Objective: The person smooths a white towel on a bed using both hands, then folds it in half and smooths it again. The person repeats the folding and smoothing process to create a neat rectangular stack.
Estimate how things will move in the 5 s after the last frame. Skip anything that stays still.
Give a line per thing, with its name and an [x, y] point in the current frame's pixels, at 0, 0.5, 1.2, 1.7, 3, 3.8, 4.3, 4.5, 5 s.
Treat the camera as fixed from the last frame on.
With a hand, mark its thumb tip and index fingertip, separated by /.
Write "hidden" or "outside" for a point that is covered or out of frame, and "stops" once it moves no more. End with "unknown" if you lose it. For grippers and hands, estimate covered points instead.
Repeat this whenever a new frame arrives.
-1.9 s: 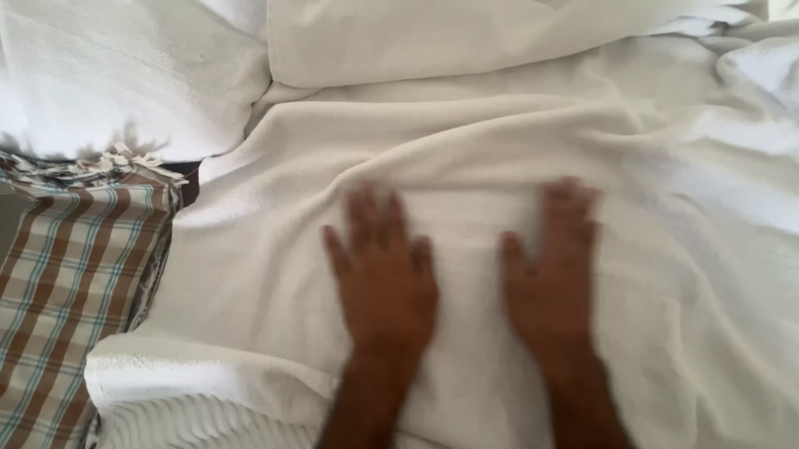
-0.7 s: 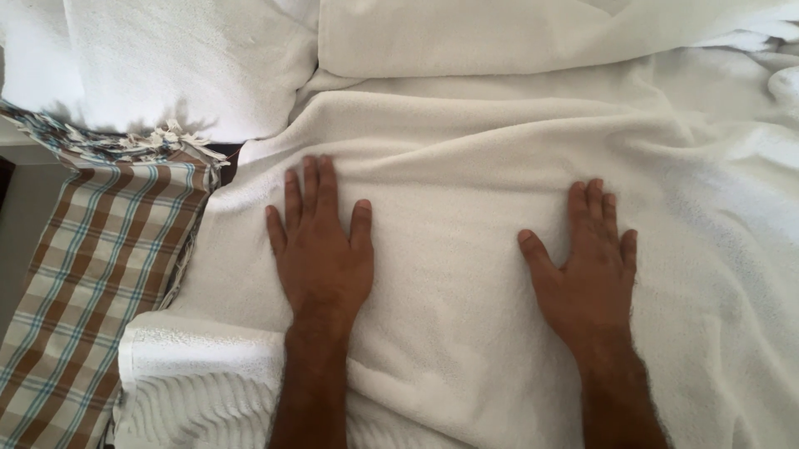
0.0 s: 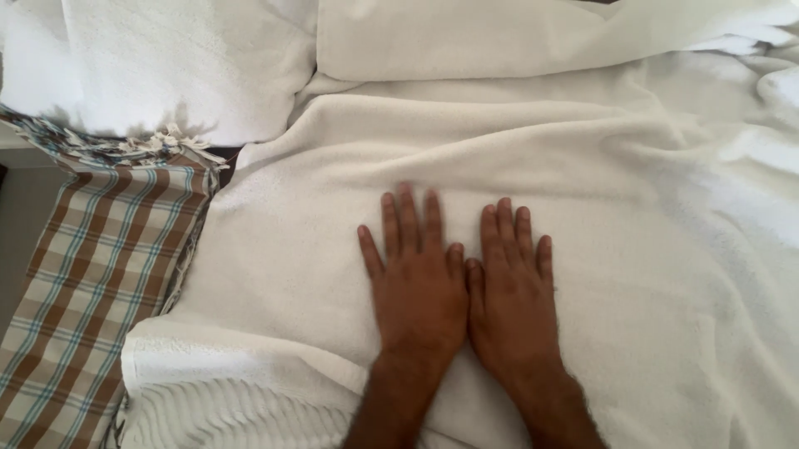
large white towel: [499, 234] [500, 239] [502, 237] [505, 240] [490, 240] [456, 239] [451, 237] [449, 236] [456, 229]
left hand: [462, 244]/[434, 191] [440, 228]/[406, 179] [447, 231]/[393, 182] [454, 252]/[419, 199] [478, 242]/[445, 190] [399, 205]/[361, 162] [361, 199]/[313, 165] [409, 203]/[398, 164] [529, 125]/[537, 100]
right hand: [469, 260]/[493, 207] [505, 243]/[555, 195] [527, 241]/[582, 197] [519, 265]/[577, 217] [505, 248]/[537, 204] [424, 256]/[452, 204] [394, 278]/[392, 228] [422, 266]/[406, 233] [405, 277]/[411, 238]

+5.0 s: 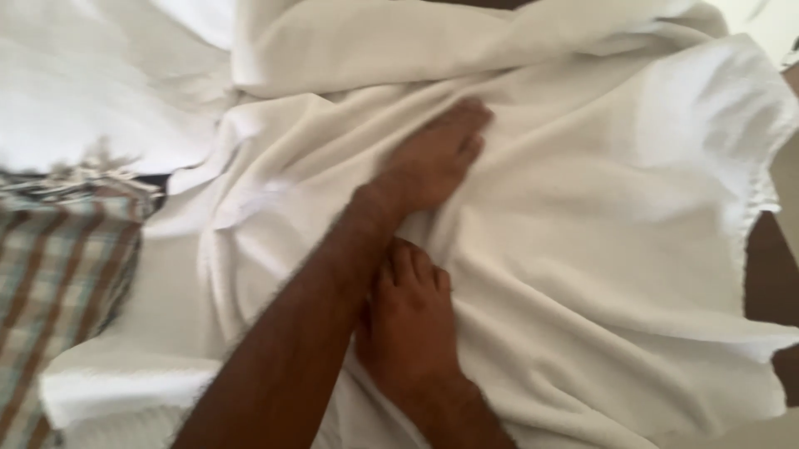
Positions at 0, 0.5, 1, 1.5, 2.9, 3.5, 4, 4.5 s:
large white towel: [418, 249] [409, 230] [439, 233] [446, 226] [442, 224] [457, 231] [463, 237] [465, 238]
left hand: [486, 144]/[494, 119] [442, 101]/[430, 56] [437, 232]/[413, 186] [460, 254]/[416, 190] [427, 226]/[400, 173] [556, 371]/[495, 249] [526, 443]/[501, 277] outside/[492, 311]
right hand: [367, 300]/[371, 261] [361, 307]/[373, 240] [548, 224]/[531, 218] [612, 132]/[626, 89] [532, 227]/[570, 184] [614, 245]/[617, 192] [642, 282]/[663, 223] [680, 288]/[711, 246]

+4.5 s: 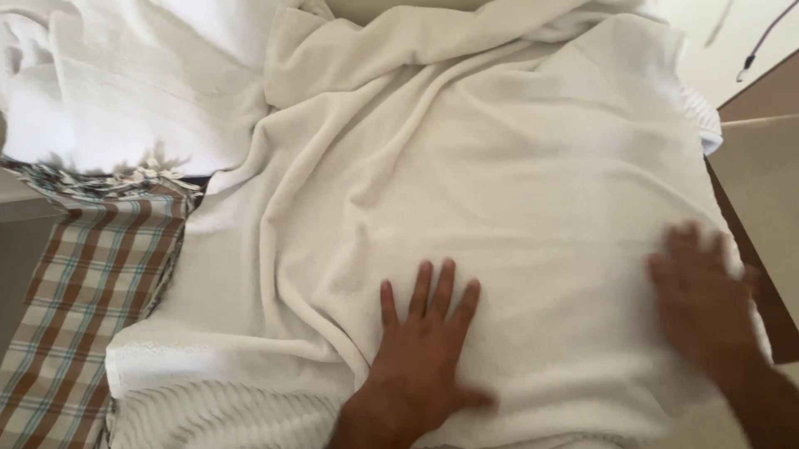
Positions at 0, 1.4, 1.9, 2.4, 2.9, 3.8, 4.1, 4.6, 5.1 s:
large white towel: [452, 227] [439, 241] [440, 244] [431, 244] [439, 242] [437, 244] [439, 241] stops
left hand: [492, 431]/[477, 288] [487, 273]/[450, 224] [465, 261]/[429, 215] [431, 248]/[386, 207] [532, 305]/[527, 256] [456, 257]/[415, 213] [469, 262]/[440, 218] [476, 260]/[456, 215] [446, 245]/[415, 205]
right hand: [649, 266]/[675, 227] [620, 276]/[653, 234] [636, 272]/[673, 232] [653, 268]/[699, 234] [543, 301]/[546, 249] [580, 277]/[608, 228] [560, 286]/[575, 234] [514, 246]/[524, 197] [560, 251]/[583, 205]

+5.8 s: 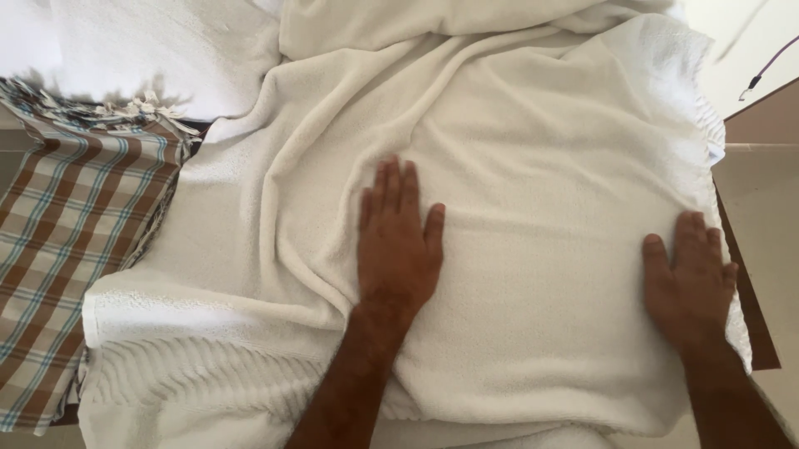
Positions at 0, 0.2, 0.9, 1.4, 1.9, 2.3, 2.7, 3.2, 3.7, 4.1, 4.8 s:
left hand: [441, 206]/[405, 163] [486, 235]/[480, 189] [464, 225]/[437, 179] [440, 216]/[399, 169] [512, 262]/[504, 213] [490, 246]/[464, 195] [486, 242]/[458, 192] [482, 239]/[454, 187] [456, 221]/[420, 172] [466, 221]/[423, 172] [507, 240]/[491, 189]
right hand: [650, 239]/[689, 212] [615, 239]/[658, 213] [560, 243]/[588, 197] [594, 234]/[633, 200] [525, 263]/[544, 211] [586, 249]/[616, 209] [605, 247]/[638, 210] [623, 245]/[662, 212] [660, 241]/[702, 212] [651, 234]/[699, 211] [647, 192]/[677, 155]

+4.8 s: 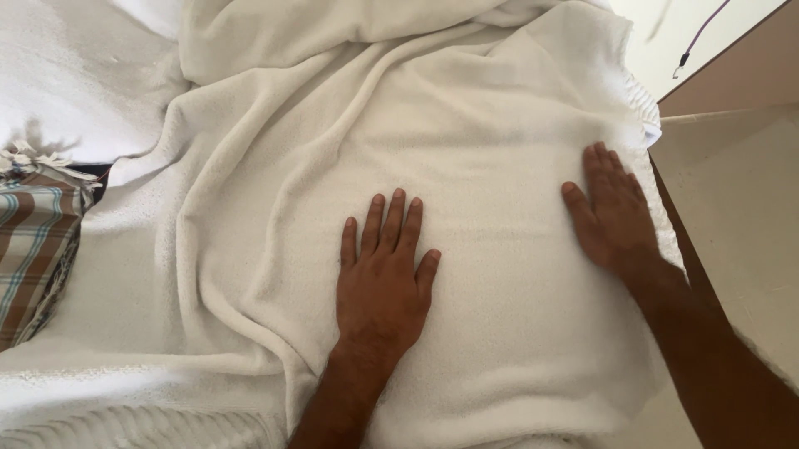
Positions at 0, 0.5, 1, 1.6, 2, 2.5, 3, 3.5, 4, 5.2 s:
left hand: [436, 254]/[413, 204] [402, 238]/[366, 189] [363, 227]/[311, 183] [417, 247]/[403, 198] [375, 228]/[341, 180] [359, 224]/[314, 178] [359, 230]/[335, 187] [350, 230]/[312, 187] [383, 245]/[363, 199] [355, 233]/[312, 189]
right hand: [568, 185]/[592, 146] [585, 182]/[610, 146] [594, 185]/[619, 150] [426, 238]/[422, 186] [440, 201]/[458, 151] [466, 184]/[497, 144] [364, 229]/[361, 185] [431, 215]/[466, 172] [388, 237]/[398, 198] [442, 220]/[483, 182]

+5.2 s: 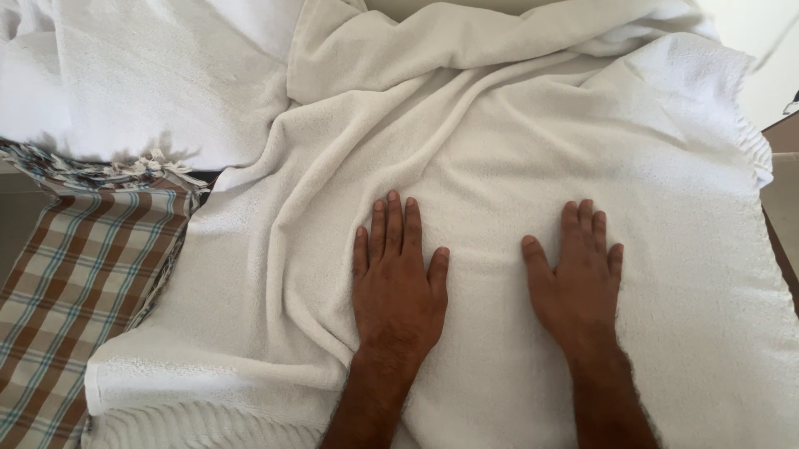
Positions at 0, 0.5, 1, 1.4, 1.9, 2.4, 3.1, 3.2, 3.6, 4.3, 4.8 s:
large white towel: [464, 252] [460, 252] [464, 254] [454, 252] [448, 254] [473, 245] stops
left hand: [444, 250]/[405, 203] [478, 267]/[455, 216] [461, 253]/[426, 205] [467, 261]/[430, 206] [453, 286]/[422, 226] [445, 280]/[401, 216] [514, 274]/[459, 213] [566, 272]/[526, 206] [601, 326]/[551, 244] [516, 263]/[475, 207] [553, 273]/[555, 220]
right hand: [529, 242]/[574, 206] [501, 258]/[529, 213] [551, 243]/[593, 203] [586, 245]/[626, 207] [577, 280]/[617, 234] [576, 304]/[624, 247] [597, 300]/[618, 310] [596, 303]/[616, 296] [649, 255]/[657, 236] [664, 264]/[705, 229] [562, 286]/[559, 232]

